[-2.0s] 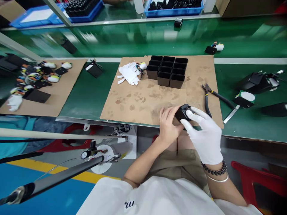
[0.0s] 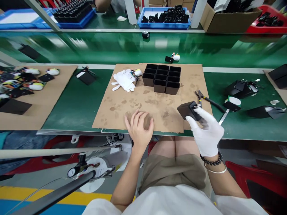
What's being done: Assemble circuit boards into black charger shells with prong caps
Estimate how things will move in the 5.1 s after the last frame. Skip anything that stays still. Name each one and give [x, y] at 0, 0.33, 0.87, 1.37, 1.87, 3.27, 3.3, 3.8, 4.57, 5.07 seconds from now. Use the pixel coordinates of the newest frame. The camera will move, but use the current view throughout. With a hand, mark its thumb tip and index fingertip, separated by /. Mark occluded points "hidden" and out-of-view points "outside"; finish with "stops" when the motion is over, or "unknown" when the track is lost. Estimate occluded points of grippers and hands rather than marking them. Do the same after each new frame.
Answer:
black charger shell: [188, 111] [190, 111] [188, 109] [176, 121] [180, 116] hidden hidden [168, 51] stops
black charger shell: [160, 86] [160, 86] [160, 86] [160, 86] [160, 86] [160, 86] [160, 86] [160, 86] [160, 86] [159, 112]
circuit board with prong cap: [174, 58] [174, 58] [174, 58] [174, 58] [174, 58] [174, 58] [174, 58] [95, 46] [194, 104] [213, 122]
left hand: [151, 119]/[149, 115] [151, 119]/[149, 114] [151, 118]/[150, 115] [173, 118]/[178, 113] [159, 116]/[159, 111] [141, 117]/[144, 113] [141, 116]/[144, 113] [137, 116]/[140, 112] [158, 99]/[160, 91] [158, 119]/[158, 113]
right hand: [187, 116]/[192, 106] [187, 115]/[187, 106] [189, 113]/[188, 105] [178, 126]/[173, 118] [181, 119]/[179, 113] [178, 46]/[181, 43] [176, 43]/[179, 40] [101, 51]/[105, 50] [189, 105]/[189, 100] [194, 97]/[186, 95]

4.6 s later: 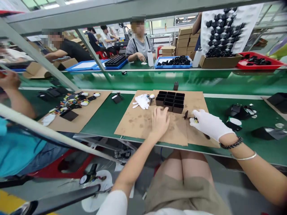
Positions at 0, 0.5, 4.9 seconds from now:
black charger shell: [168, 106] [167, 126] [191, 146]
circuit board with prong cap: [193, 119] [199, 127] [196, 157]
left hand: [167, 116]/[168, 110] [166, 131]/[166, 126] [194, 151]/[191, 145]
right hand: [192, 122]/[192, 119] [193, 114]/[188, 114] [192, 169]/[212, 157]

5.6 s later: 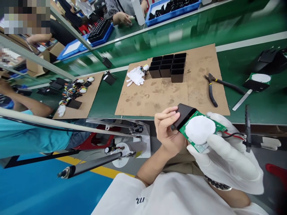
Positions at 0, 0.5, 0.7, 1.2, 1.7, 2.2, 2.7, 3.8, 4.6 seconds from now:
black charger shell: [183, 116] [185, 116] [184, 116] [185, 115] [184, 115] [181, 116] [185, 101] [194, 103] [195, 101]
circuit board with prong cap: [200, 130] [198, 127] [197, 126] [196, 123] [193, 119] [187, 115] [187, 94] [197, 98] hidden
left hand: [184, 120]/[180, 115] [186, 121]/[183, 116] [187, 122]/[183, 116] [187, 123]/[183, 116] [188, 121]/[181, 115] [189, 120]/[180, 116] [191, 108]/[187, 105] [196, 110]/[195, 110] [162, 106]/[162, 105]
right hand: [192, 138]/[209, 116] [186, 139]/[208, 130] [185, 141]/[207, 129] [186, 134]/[195, 123] [186, 130]/[194, 113] [179, 133]/[184, 110] [185, 106]/[182, 98] [200, 101]/[199, 101] [195, 100]/[194, 95]

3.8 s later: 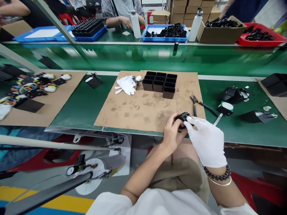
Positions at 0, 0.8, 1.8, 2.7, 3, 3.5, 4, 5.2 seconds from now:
black charger shell: [182, 120] [180, 117] [186, 115] [177, 104] [188, 61] [177, 60] [96, 25] [96, 25]
left hand: [183, 127]/[183, 128] [152, 120]/[152, 120] [155, 121]/[155, 121] [154, 121]/[155, 121] [154, 120]/[155, 121] [153, 121]/[154, 122] [121, 119]/[125, 121] [64, 75]/[58, 76]
right hand: [187, 120]/[186, 120] [183, 119]/[182, 114] [185, 120]/[185, 114] [191, 103]/[180, 102] [190, 66]/[197, 57] [175, 53]/[184, 53] [126, 114]/[119, 107] [126, 116]/[119, 111]

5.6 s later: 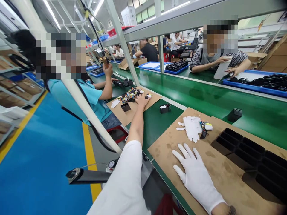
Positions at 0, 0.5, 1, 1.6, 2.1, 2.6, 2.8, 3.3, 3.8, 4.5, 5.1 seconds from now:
cardboard sheet holding circuit boards: [133, 105] [133, 105] [134, 106] [142, 115] [150, 124] stops
black charger with white pad and prongs: [165, 109] [165, 109] [165, 109] [165, 109] [188, 117] [204, 127] [207, 143] [195, 140] [202, 142] [224, 156] [277, 140]
left hand: [150, 97]/[144, 93] [153, 104]/[149, 101] [160, 109]/[157, 105] unknown
right hand: [176, 163]/[172, 151] [176, 162]/[173, 150] [176, 162]/[173, 151] [177, 164]/[174, 151] [177, 164]/[174, 152] [177, 165]/[174, 153] [174, 176]/[173, 174] [172, 193]/[168, 187] [171, 196]/[164, 188] [175, 190]/[174, 186] [177, 189]/[175, 184]

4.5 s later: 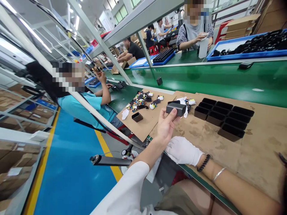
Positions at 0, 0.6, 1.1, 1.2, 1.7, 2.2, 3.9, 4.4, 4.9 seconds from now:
black charger with white pad and prongs: [176, 109] [201, 88] [200, 84] [200, 83] [186, 83] stops
circuit board with prong cap: [160, 99] [160, 99] [160, 99] [160, 99] [161, 98] [174, 119] hidden hidden hidden
left hand: [177, 109]/[169, 110] [202, 98]/[194, 84] [205, 85]/[202, 79] [204, 87]/[200, 80] [165, 99]/[161, 94] [176, 125]/[176, 114] [164, 129]/[165, 124] [164, 128]/[165, 124] [163, 129]/[165, 128]
right hand: [167, 151]/[167, 150] [168, 150]/[168, 148] [168, 149]/[171, 149] [169, 148]/[171, 149] [167, 144]/[167, 145] [174, 135]/[170, 133] [141, 89]/[143, 87] unknown

